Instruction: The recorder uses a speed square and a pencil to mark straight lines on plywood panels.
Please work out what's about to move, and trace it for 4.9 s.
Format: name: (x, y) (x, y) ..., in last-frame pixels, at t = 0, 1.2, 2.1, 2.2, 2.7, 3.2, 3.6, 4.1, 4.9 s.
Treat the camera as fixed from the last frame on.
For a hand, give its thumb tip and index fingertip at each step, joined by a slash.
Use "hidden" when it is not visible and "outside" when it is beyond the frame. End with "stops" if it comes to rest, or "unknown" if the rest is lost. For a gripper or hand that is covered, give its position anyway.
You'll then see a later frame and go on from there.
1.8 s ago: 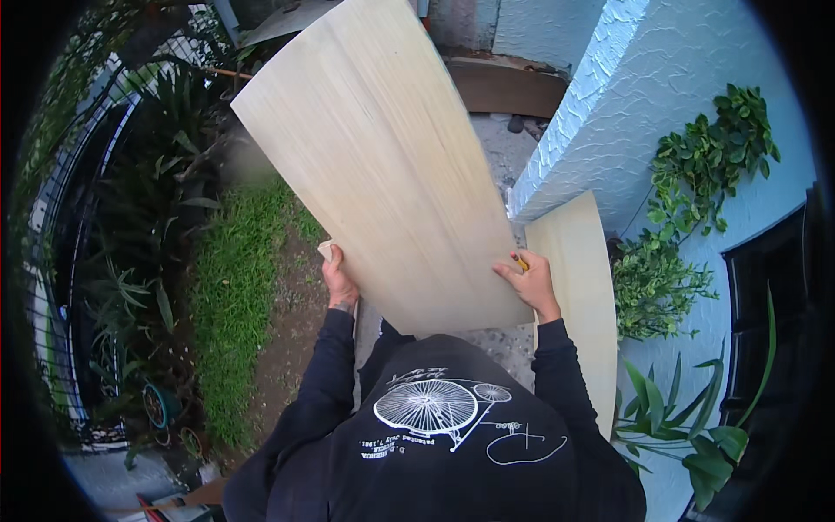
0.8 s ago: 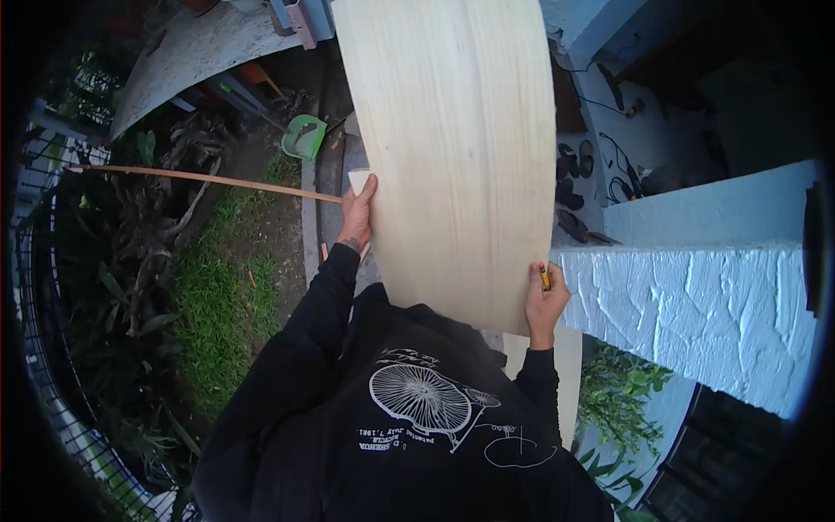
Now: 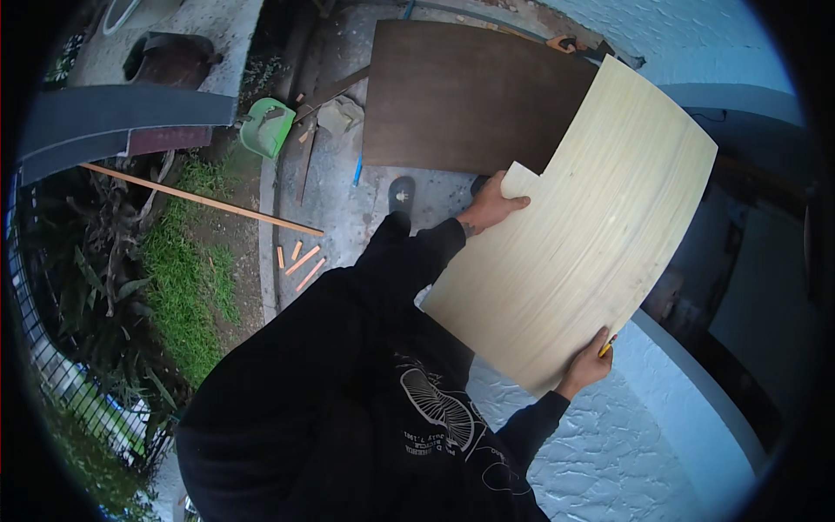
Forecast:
notched light plywood panel: (581, 241) (484, 94) (409, 99) (415, 107) (414, 112) (433, 106) (480, 108) (499, 118) (500, 120)
yellow pencil: (607, 347) (558, 89) (462, 116) (467, 120) (463, 127) (477, 127) (525, 133) (545, 148) (585, 161)
left hand: (524, 200)/(514, 181) (424, 48)/(425, 41) (350, 80)/(333, 87) (354, 88)/(337, 94) (358, 91)/(340, 96) (381, 84)/(362, 87) (435, 80)/(420, 85) (468, 93)/(453, 94) (464, 99)/(448, 100)
right hand: (606, 331)/(593, 340) (547, 84)/(551, 88) (455, 122)/(461, 128) (458, 127)/(465, 132) (458, 139)/(465, 139) (474, 141)/(479, 141) (517, 143)/(520, 141) (542, 160)/(543, 158) (574, 162)/(577, 171)

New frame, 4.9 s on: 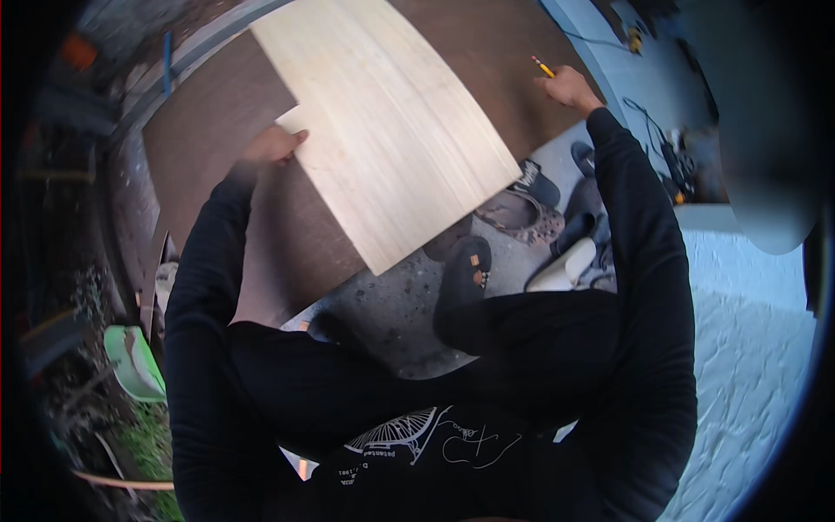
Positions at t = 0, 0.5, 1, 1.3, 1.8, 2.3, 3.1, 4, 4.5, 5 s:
notched light plywood panel: (381, 115) (378, 132) (321, 157) (319, 169) (327, 147) (349, 137) (350, 139) (358, 145) stops
yellow pencil: (545, 69) (520, 174) (506, 188) (505, 210) (511, 196) (491, 205) (495, 214) stops
large dark brown plywood sheet: (463, 59) (456, 72) (433, 113) (435, 130) (423, 111) (435, 113) stops
left hand: (305, 132)/(288, 153) (285, 147)/(259, 164) (245, 166)/(226, 178) (236, 183)/(220, 193) (247, 175)/(229, 188) (253, 172)/(231, 174) (248, 179)/(229, 175) (247, 176)/(237, 169) stops
right hand: (533, 83)/(546, 93) (512, 164)/(503, 176) (489, 189)/(491, 199) (488, 209)/(489, 222) (499, 192)/(496, 204) (472, 213)/(469, 206) (477, 212)/(472, 215) (481, 209)/(480, 215) stops

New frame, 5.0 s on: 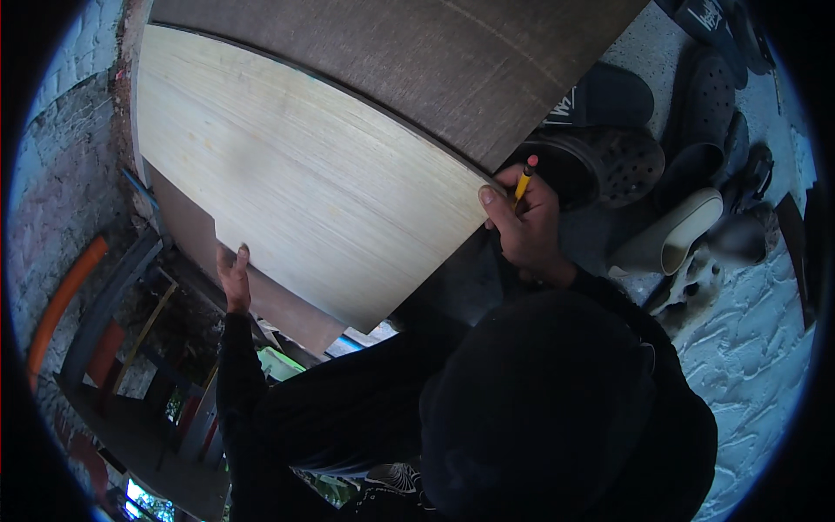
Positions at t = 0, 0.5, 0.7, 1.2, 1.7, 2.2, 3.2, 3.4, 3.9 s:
notched light plywood panel: (294, 175) (281, 172) (282, 172) (276, 156) (275, 156) (273, 156) (269, 158) (274, 164) (287, 163)
yellow pencil: (523, 183) (529, 185) (530, 186) (548, 186) (554, 186) (553, 189) (550, 191) (541, 190) (525, 196)
left hand: (241, 248)/(237, 241) (243, 246)/(238, 233) (241, 233)/(241, 237) (185, 157)/(191, 177) (187, 163)/(189, 179) (181, 167)/(185, 176) (187, 158)/(174, 142) (198, 142)/(171, 141) (194, 144)/(169, 142)
right hand: (482, 193)/(489, 197) (488, 192)/(496, 196) (494, 197)/(499, 201) (510, 189)/(515, 192) (515, 191)/(522, 194) (516, 194)/(517, 199) (507, 200)/(512, 199) (499, 199)/(505, 200) (480, 207)/(489, 210)

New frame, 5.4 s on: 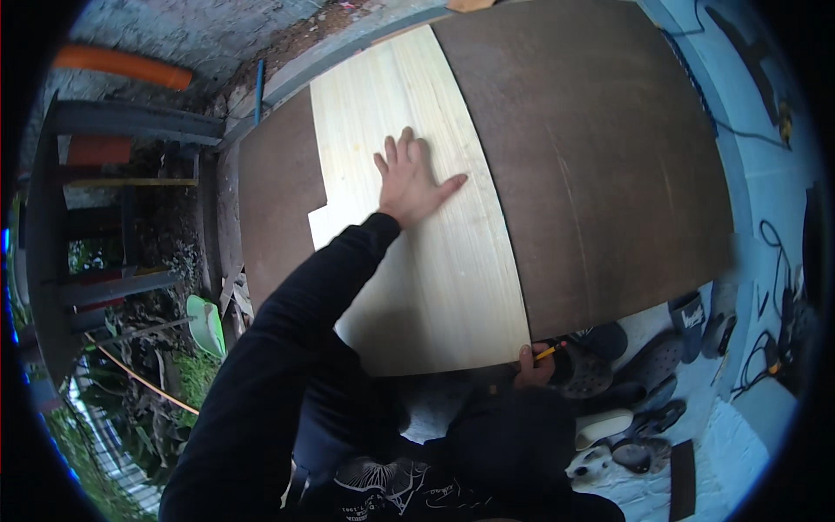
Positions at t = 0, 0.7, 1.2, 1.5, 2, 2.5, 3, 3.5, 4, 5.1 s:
notched light plywood panel: (411, 215) (400, 188) (415, 208) (429, 248) (429, 251) (433, 249) (423, 229) (421, 228) (449, 242) (441, 237)
yellow pencil: (547, 352) (631, 314) (616, 302) (540, 386) (528, 356) (516, 350) (525, 357) (520, 354) (512, 356) (521, 350)
left hand: (456, 181)/(415, 145) (471, 193)/(443, 149) (469, 184)/(440, 138) (468, 170)/(441, 125) (462, 167)/(437, 121) (448, 163)/(425, 120) (445, 157)/(423, 118) (495, 331)/(528, 290) (486, 346)/(511, 316) (489, 343)/(508, 318)
right hand: (523, 349)/(524, 354) (654, 308)/(627, 299) (594, 284)/(598, 279) (518, 388)/(536, 373) (526, 351)/(514, 349) (505, 348)/(489, 350) (501, 348)/(494, 348) (496, 346)/(491, 343) (491, 349)/(486, 343) (494, 345)/(492, 339)

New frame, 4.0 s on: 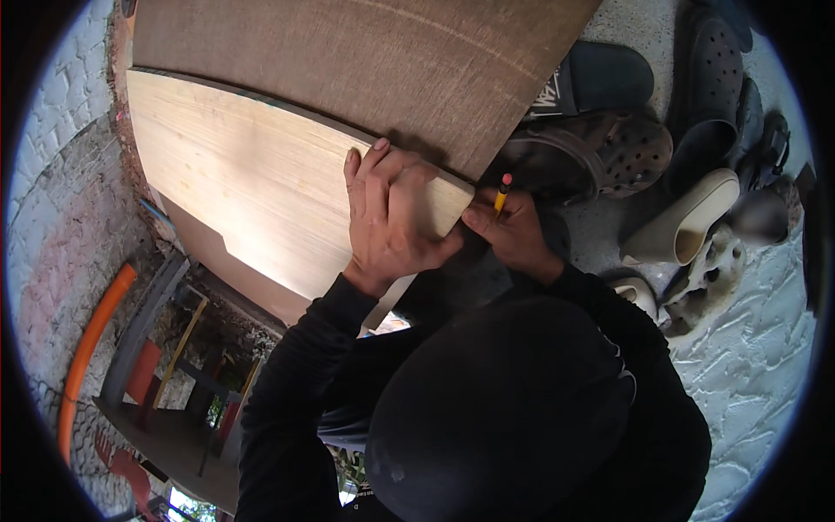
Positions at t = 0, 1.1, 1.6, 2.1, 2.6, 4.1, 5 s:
notched light plywood panel: (280, 183) (270, 190) (261, 189) (282, 199) (282, 187) (285, 185) (270, 183)
yellow pencil: (501, 198) (506, 182) (495, 177) (520, 185) (504, 196) (498, 195) (524, 179)
left hand: (451, 219)/(430, 169) (449, 214)/(419, 182) (422, 208)/(388, 163) (204, 212)/(212, 212) (197, 206)/(197, 211) (195, 208)/(198, 211) (222, 70)/(210, 62)
right hand: (463, 216)/(457, 210) (464, 206)/(460, 200) (448, 200)/(452, 199) (475, 200)/(478, 197) (452, 205)/(469, 225) (455, 201)/(471, 227) (489, 188)/(499, 208)

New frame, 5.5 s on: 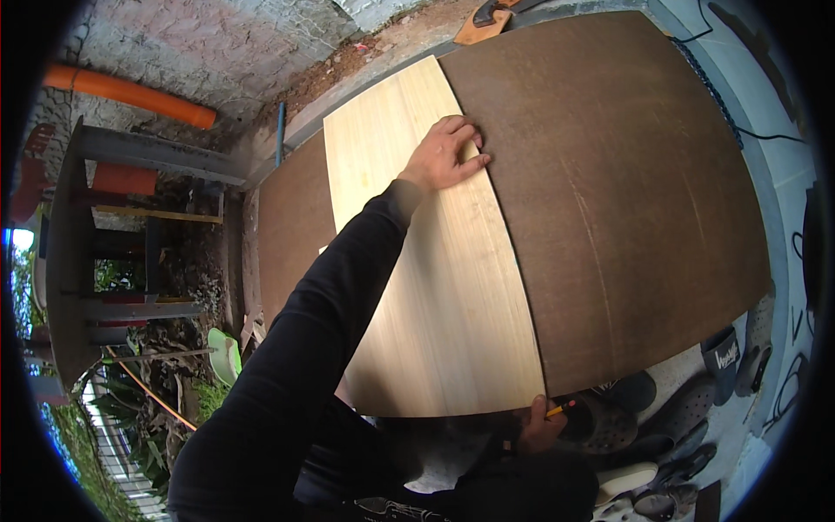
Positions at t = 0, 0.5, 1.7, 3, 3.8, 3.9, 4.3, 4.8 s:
notched light plywood panel: (428, 254) (428, 261) (424, 269) (425, 265) (422, 267) stops
left hand: (486, 162)/(475, 147) (404, 137)/(354, 135) (354, 168)/(325, 163) (388, 191)/(340, 167) (377, 194)/(328, 177) (378, 193)/(329, 176) (375, 192)/(331, 175) (371, 193)/(327, 177)

